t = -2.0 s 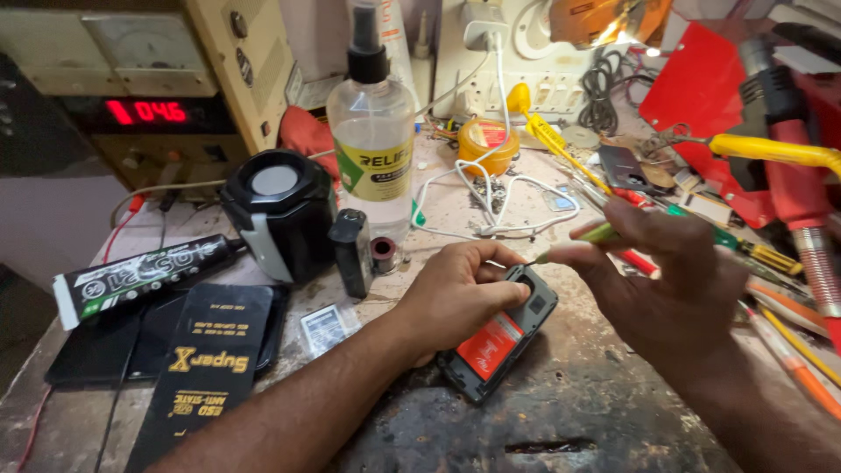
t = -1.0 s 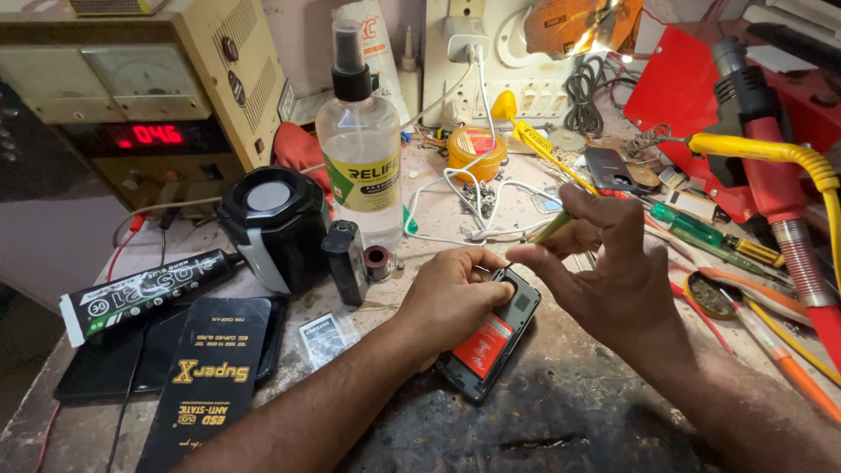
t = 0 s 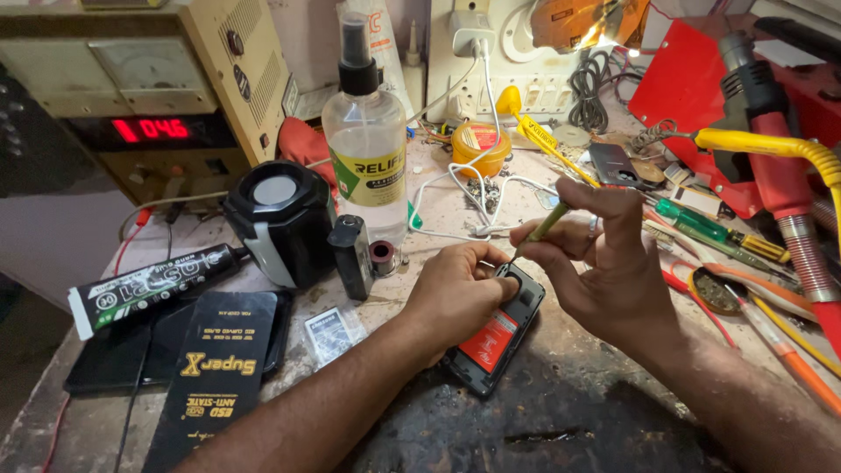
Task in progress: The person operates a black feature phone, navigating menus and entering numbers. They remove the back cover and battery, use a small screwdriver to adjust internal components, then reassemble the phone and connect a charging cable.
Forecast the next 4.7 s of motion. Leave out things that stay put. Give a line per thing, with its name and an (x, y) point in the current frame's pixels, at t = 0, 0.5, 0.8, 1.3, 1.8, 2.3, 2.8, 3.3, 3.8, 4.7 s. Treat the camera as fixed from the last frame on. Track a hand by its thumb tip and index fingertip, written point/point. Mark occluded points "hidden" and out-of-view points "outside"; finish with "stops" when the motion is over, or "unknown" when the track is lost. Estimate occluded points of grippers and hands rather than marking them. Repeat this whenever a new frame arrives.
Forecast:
black feature phone: (497, 331) (499, 330) (501, 319) (504, 294) (495, 260) (492, 257) (499, 243) (503, 239) (522, 209) (515, 216)
small green screwdriver: (543, 227) (547, 227) (630, 150) (540, 208) (548, 212) stops
red phone battery: (489, 342) (494, 341) (494, 331) (505, 307) (504, 276) (502, 270) hidden hidden hidden hidden
left hand: (510, 289)/(506, 269) (515, 287)/(513, 270) (509, 270)/(508, 256) (503, 247)/(516, 228) (489, 251)/(484, 193) (499, 252)/(462, 176) (496, 236)/(473, 171) (502, 234)/(470, 165) (505, 248)/(484, 171) (501, 239)/(498, 191)
right hand: (530, 250)/(566, 193) (526, 250)/(575, 196) (586, 185)/(672, 106) (537, 235)/(544, 211) (526, 256)/(505, 232) (511, 352)/(493, 218) (510, 310)/(490, 229) (536, 279)/(501, 241) (549, 251)/(520, 200) (526, 286)/(508, 209)

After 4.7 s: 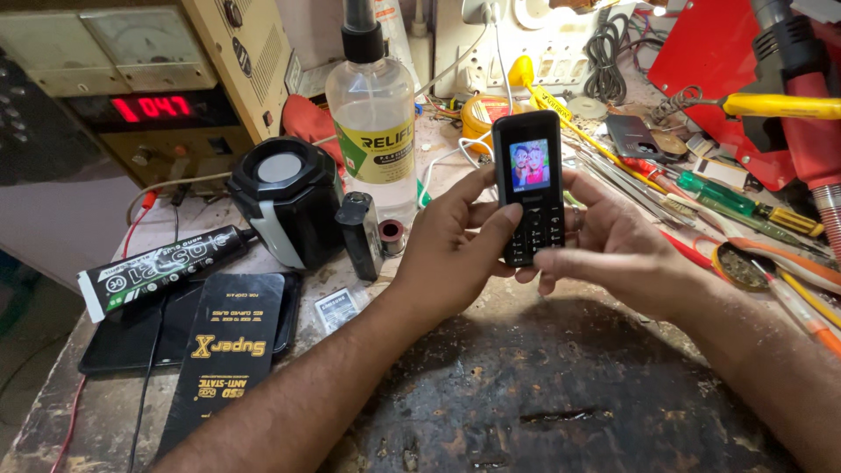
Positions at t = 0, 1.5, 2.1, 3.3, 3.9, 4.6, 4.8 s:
black feature phone: (531, 188) (534, 188) (530, 187) (511, 213) (447, 168) (510, 107) (503, 108)
white charging cable: (453, 158) (453, 158) (453, 158) (453, 158) (498, 177) (573, 134) (567, 147)
left hand: (515, 212)/(512, 161) (508, 201)/(516, 171) (510, 211)/(499, 165) (514, 206)/(536, 201) (502, 180)/(462, 173) (558, 121)/(512, 127) (517, 80)/(536, 114)
right hand: (542, 261)/(523, 181) (567, 230)/(531, 176) (564, 222)/(529, 182) (517, 290)/(531, 197) (520, 222)/(511, 212) (591, 135)/(570, 140) (580, 148)/(562, 152)

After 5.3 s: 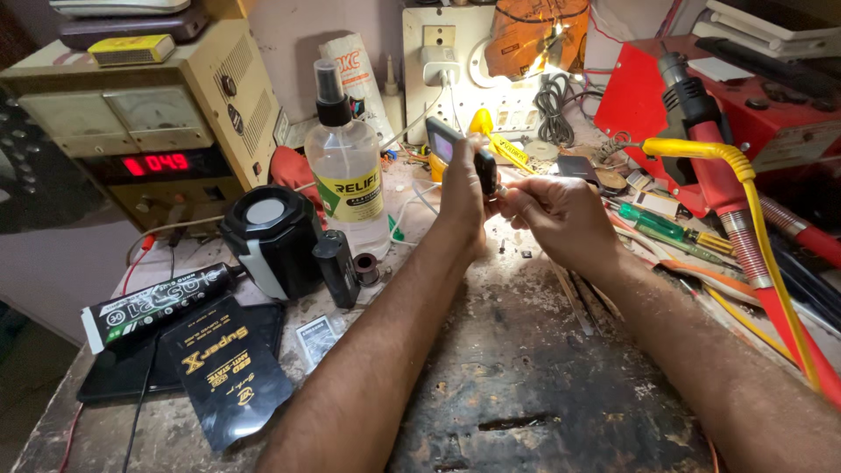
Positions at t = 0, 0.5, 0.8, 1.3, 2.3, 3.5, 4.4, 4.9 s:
black feature phone: (460, 155) (455, 151) (461, 149) (470, 140) (476, 144) stops
white charging cable: (497, 194) (426, 201) stops
left hand: (474, 139)/(487, 162) (489, 151)/(464, 159) (508, 156)/(473, 165) (509, 159)/(479, 164) (523, 173)/(472, 166) (521, 176)/(474, 170) (522, 173)/(473, 169) (512, 177)/(475, 165)
right hand: (508, 197)/(499, 196) (509, 198)/(501, 199) (507, 203)/(498, 212) (506, 199)/(491, 207) (500, 209)/(488, 214) stops

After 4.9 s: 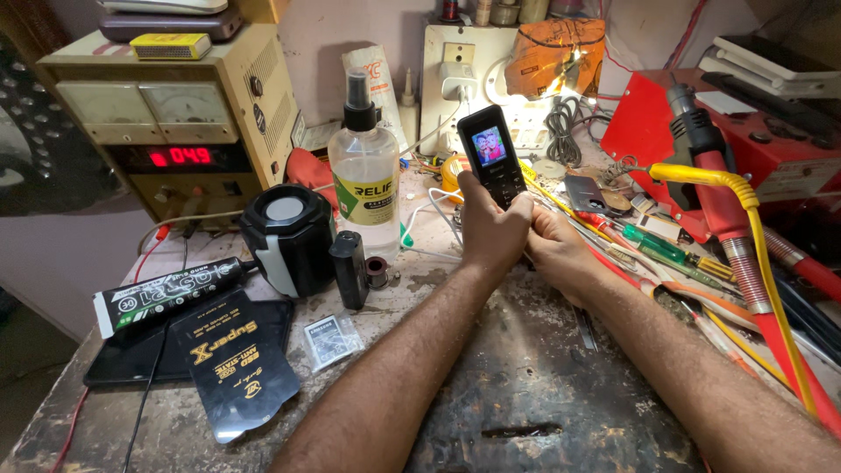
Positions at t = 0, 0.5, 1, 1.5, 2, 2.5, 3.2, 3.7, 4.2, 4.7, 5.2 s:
black feature phone: (494, 158) (490, 156) (499, 149) (492, 148) (489, 143) (532, 156) (556, 176) (560, 185) (542, 189) (537, 178) (522, 193)
red phone battery: hidden hidden hidden hidden hidden hidden hidden hidden (538, 211) (528, 197) (518, 222)
left hand: (525, 192)/(489, 179) (539, 183)/(493, 176) (551, 184)/(501, 170) (547, 181)/(495, 169) (526, 182)/(482, 165) (539, 194)/(524, 165) (548, 181)/(557, 181) (554, 190)/(565, 184) (541, 182)/(544, 191) (530, 181)/(531, 185) (512, 184)/(521, 190)
right hand: (510, 223)/(500, 229) (512, 220)/(501, 228) (531, 216)/(506, 216) (538, 220)/(517, 227) (544, 205)/(529, 219) (555, 182)/(543, 180) (561, 184)/(548, 181) (554, 207)/(541, 189) (573, 168)/(562, 183) (556, 174)/(549, 178) (531, 198)/(530, 183)

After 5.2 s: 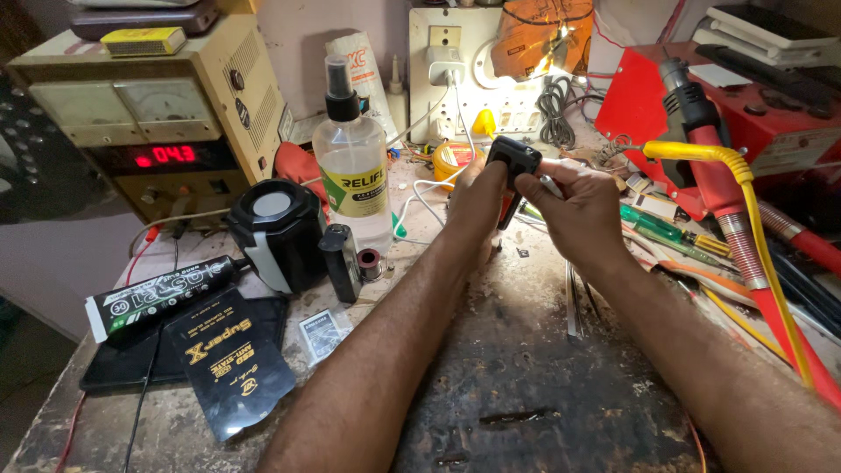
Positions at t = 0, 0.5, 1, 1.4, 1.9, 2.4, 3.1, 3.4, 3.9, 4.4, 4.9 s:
black feature phone: (511, 177) (519, 178) (518, 180) (502, 178) (495, 175) (475, 163) (509, 174) (505, 173) (523, 176) (507, 190) (522, 194)
metal tweezers: (587, 292) (587, 292) (587, 292) (587, 292) (587, 292) (587, 292) (604, 122) (586, 139) (595, 145) (582, 154) (584, 161)
red phone battery: (509, 208) (517, 204) (514, 206) (508, 198) (500, 188) (484, 180) (507, 192) (504, 191) (514, 202) (503, 211) (514, 219)
left hand: (500, 169)/(510, 175) (520, 172)/(513, 170) (512, 177)/(520, 170) (494, 171)/(508, 165) (492, 166)/(485, 162) (477, 150)/(478, 145) (479, 143)/(522, 156) (477, 144)/(519, 158) (508, 158)/(525, 200) (485, 160)/(517, 188) (509, 170)/(527, 208)
right hand: (519, 182)/(518, 167) (536, 168)/(531, 161) (527, 179)/(527, 175) (512, 190)/(513, 179) (546, 209)/(581, 186) (559, 272)/(580, 251) (591, 124)/(601, 114) (559, 145)/(597, 132) (568, 150)/(597, 133) (560, 156)/(588, 140) (567, 153)/(590, 137)

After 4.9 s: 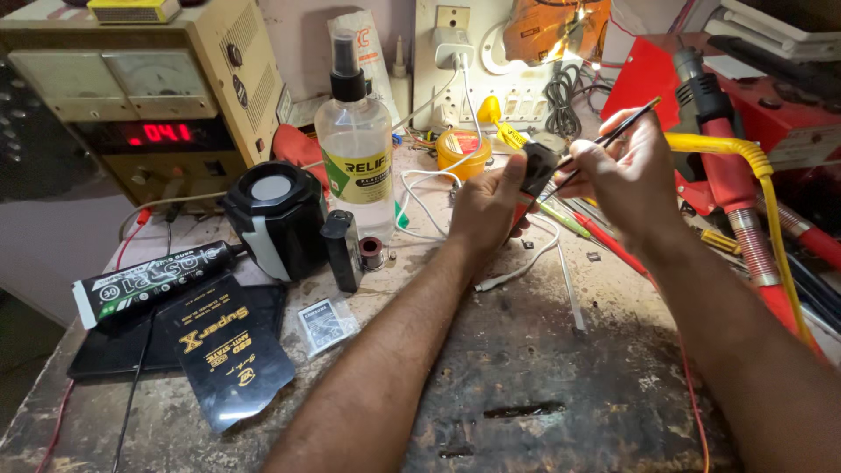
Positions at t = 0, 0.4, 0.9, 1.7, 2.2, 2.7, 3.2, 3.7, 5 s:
black feature phone: (531, 181) (537, 181) (506, 177) (520, 184) (513, 182) (472, 157) (457, 153) (445, 158) (445, 155)
white charging cable: (534, 258) (534, 258) (534, 258) (534, 258) (534, 258) (495, 281) (483, 207) (482, 211) (499, 226)
metal tweezers: (599, 147) (602, 152) (597, 193) (608, 264) hidden hidden hidden hidden hidden
red phone battery: (522, 208) (518, 205) (513, 202) (523, 186) (511, 204) (481, 177) hidden hidden hidden
left hand: (519, 156)/(535, 196) (542, 164)/(543, 198) (525, 158)/(524, 173) (502, 140)/(540, 168) (512, 148)/(530, 169) (481, 136)/(484, 139) (451, 124)/(459, 133) (459, 123)/(449, 139) (458, 116)/(443, 137)
right hand: (579, 140)/(604, 124) (583, 147)/(602, 137) (581, 194)/(587, 191) (535, 185)/(537, 164) (521, 197)/(525, 181) (486, 311)/(471, 283) (504, 202)/(493, 201) (511, 194)/(498, 189) (493, 206)/(488, 211)

